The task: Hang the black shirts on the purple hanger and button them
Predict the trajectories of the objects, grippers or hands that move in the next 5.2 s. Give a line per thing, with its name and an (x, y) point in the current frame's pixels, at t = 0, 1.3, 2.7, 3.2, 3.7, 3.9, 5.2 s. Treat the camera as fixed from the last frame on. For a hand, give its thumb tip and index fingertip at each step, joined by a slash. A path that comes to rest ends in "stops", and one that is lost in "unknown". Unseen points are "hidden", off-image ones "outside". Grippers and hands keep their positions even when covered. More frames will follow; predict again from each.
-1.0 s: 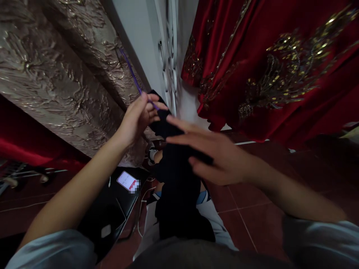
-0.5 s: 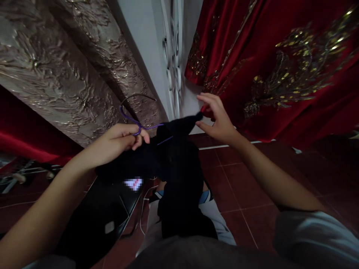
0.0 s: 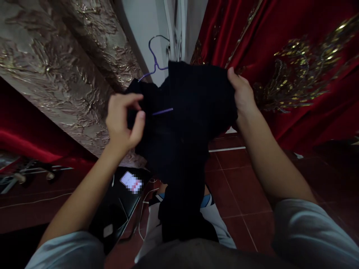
black shirt: (182, 127) (180, 136) (180, 136) (180, 135) (180, 128) (180, 136) (180, 167)
purple wire hanger: (158, 76) (175, 82) stops
left hand: (145, 114)/(141, 99) (174, 157)/(163, 147) (174, 159)/(174, 160) (177, 158)/(178, 159) (183, 144)/(183, 142) (175, 115)/(172, 106) (179, 124)/(184, 122)
right hand: (228, 72)/(216, 77) (179, 153)/(181, 164) (179, 158)/(180, 161) (182, 149)/(183, 151) (179, 95)/(183, 104) (183, 95)/(186, 106) (174, 132)/(173, 133)

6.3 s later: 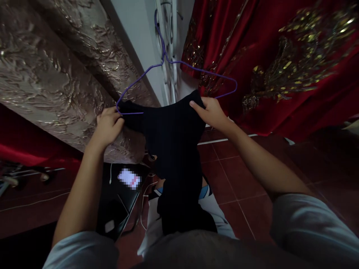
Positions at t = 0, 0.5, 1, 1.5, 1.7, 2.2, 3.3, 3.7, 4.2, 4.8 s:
black shirt: (175, 148) (175, 146) (180, 125) (180, 119) (181, 112) (181, 125) (177, 125) (177, 122) (176, 130) (176, 128)
purple wire hanger: (168, 73) (168, 73) (168, 73) (168, 73) (164, 53) (140, 75) (202, 61) (189, 45) (175, 59) (178, 66)
left hand: (123, 118)/(123, 123) (136, 88)/(134, 79) (140, 82)/(136, 77) (145, 83)/(140, 81) (145, 77)/(141, 81) (133, 93)/(137, 88) (134, 116)/(151, 121) (156, 126)/(152, 121) (149, 135)/(144, 131) (149, 145)/(143, 141)
right hand: (189, 103)/(199, 111) (194, 109)/(194, 110) unknown

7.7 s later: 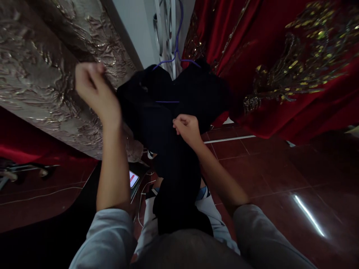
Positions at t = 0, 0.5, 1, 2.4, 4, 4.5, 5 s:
black shirt: (171, 134) (174, 144) (177, 148) (173, 150) (181, 131) (181, 133) (181, 125)
left hand: (98, 70)/(111, 81) (143, 95)/(136, 85) unknown
right hand: (174, 120)/(177, 128) (165, 135)/(170, 141) (168, 129)/(171, 137) (183, 107)/(182, 109) (241, 90)/(234, 86) unknown

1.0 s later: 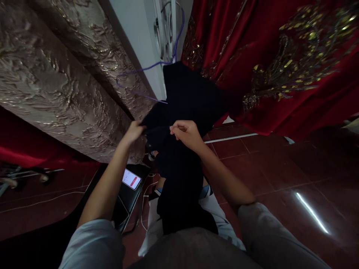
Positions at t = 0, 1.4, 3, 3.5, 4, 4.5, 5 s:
black shirt: (181, 146) (176, 149) (184, 129) (184, 132) (184, 123) (192, 106) (178, 163)
purple wire hanger: (171, 64) (171, 64) (171, 64) (171, 64) (178, 62) (210, 2) (148, 129)
right hand: (171, 128)/(174, 135) (185, 107)/(183, 108) (241, 88)/(234, 85) unknown

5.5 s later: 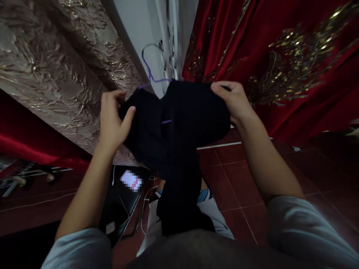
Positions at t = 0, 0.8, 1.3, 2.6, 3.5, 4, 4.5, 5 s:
black shirt: (177, 138) (179, 133) (178, 132) (179, 134) (176, 133) (173, 146) (176, 175) (178, 170)
purple wire hanger: (153, 84) (170, 75) (171, 84) stops
left hand: (136, 112)/(129, 99) (172, 140)/(178, 122) (174, 140)/(174, 139) (176, 102)/(169, 93) (162, 95)/(154, 82) (131, 118)/(134, 120) (165, 150)/(161, 153) (169, 152)/(170, 130)
right hand: (206, 87)/(207, 94) (242, 82)/(231, 90) (223, 115)/(228, 107) (184, 108)/(180, 99) (228, 108)/(225, 115) (187, 123)/(186, 126) (163, 157)/(159, 139) (173, 140)/(170, 136)

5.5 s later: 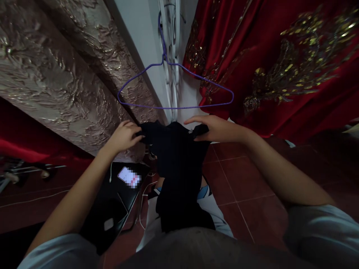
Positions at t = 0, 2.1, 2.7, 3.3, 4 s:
black shirt: (178, 163) (181, 121) (178, 151) (165, 158) (174, 125)
purple wire hanger: (169, 75) (170, 65) (131, 87) (174, 96) (179, 61)
left hand: (143, 137)/(142, 136) (142, 84)/(140, 86) (140, 91)/(140, 91) (152, 108)/(150, 100) (142, 123)/(134, 114)
right hand: (195, 141)/(188, 131) (223, 87)/(209, 94) (220, 84)/(201, 109) (193, 121)/(194, 93) (211, 105)/(217, 65)

